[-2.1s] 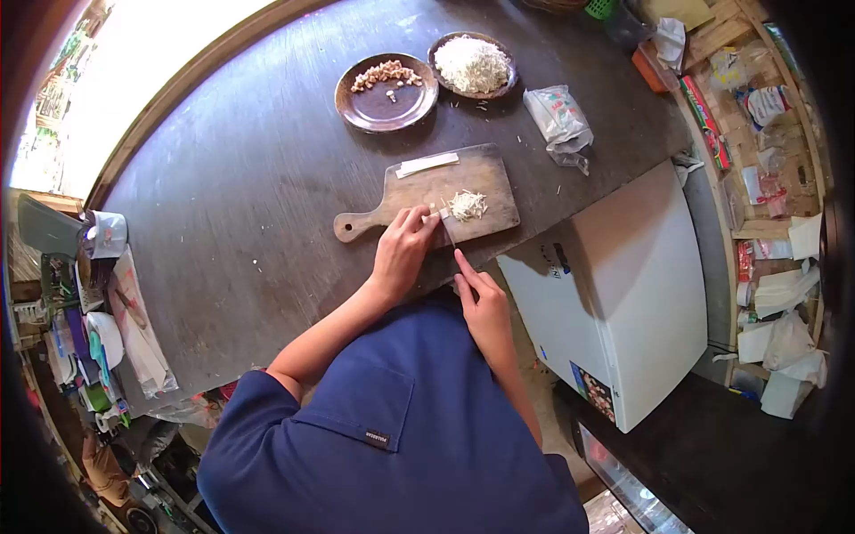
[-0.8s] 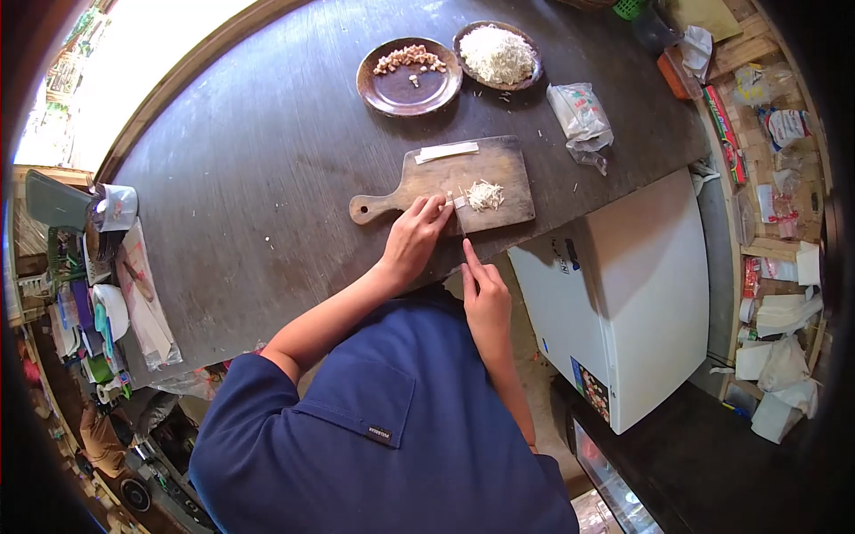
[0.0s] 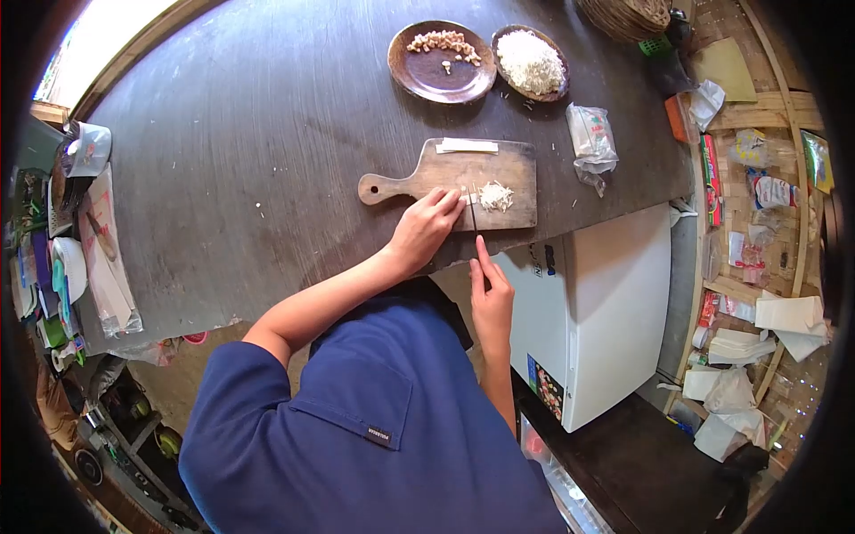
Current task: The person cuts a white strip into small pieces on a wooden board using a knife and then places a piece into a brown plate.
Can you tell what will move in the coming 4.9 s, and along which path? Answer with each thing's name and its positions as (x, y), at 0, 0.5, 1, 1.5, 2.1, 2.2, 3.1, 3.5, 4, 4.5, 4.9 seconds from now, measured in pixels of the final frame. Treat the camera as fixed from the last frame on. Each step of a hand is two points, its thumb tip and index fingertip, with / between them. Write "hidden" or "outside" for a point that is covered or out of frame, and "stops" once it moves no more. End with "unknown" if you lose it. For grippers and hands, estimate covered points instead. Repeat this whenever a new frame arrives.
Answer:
right hand: (472, 261)/(479, 234) (469, 267)/(478, 240) (464, 257)/(473, 232) (465, 264)/(475, 239) (460, 270)/(469, 244) (461, 259)/(471, 234) stops

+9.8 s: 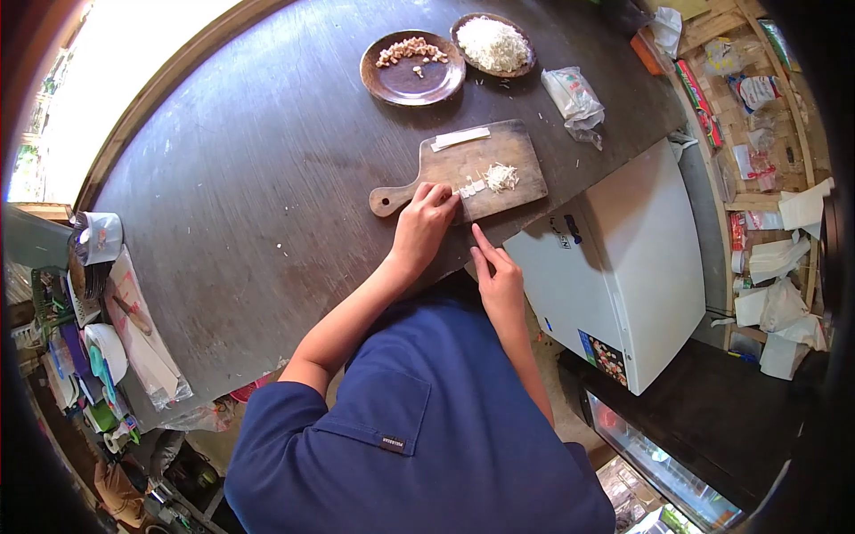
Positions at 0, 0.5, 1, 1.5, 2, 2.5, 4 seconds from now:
white food strip: (458, 195) (458, 195) (456, 195) (455, 195) (455, 196) (453, 195) (438, 203)

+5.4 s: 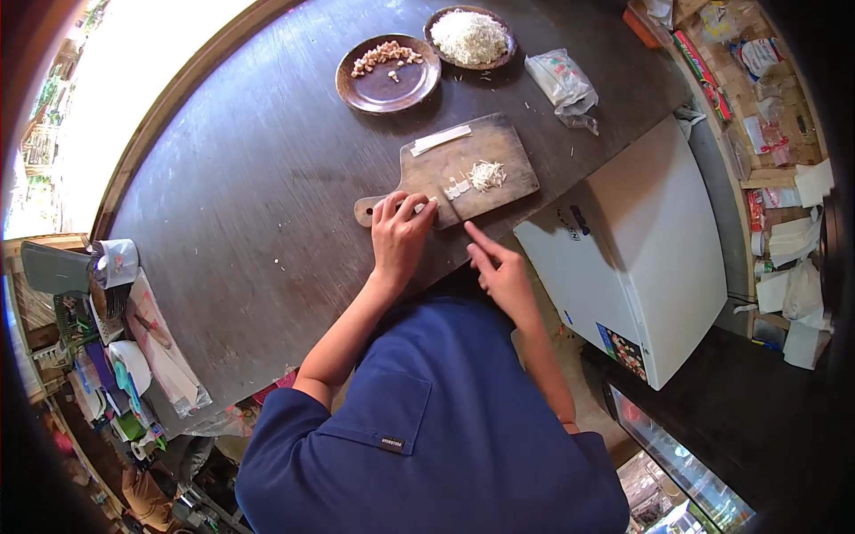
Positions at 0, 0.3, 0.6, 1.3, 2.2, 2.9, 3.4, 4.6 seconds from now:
small kitchen knife: (460, 216) (476, 206) (485, 206) (483, 211) (476, 206) stops
white food strip: (430, 203) (450, 191) (448, 192) (461, 190) stops
left hand: (432, 214)/(434, 202) (450, 203)/(454, 191) (445, 207)/(449, 191) (450, 213)/(461, 191) stops
right hand: (470, 250)/(467, 226) (488, 236)/(485, 210) (496, 238)/(494, 215) (497, 249)/(489, 220) (490, 244)/(483, 211) stops

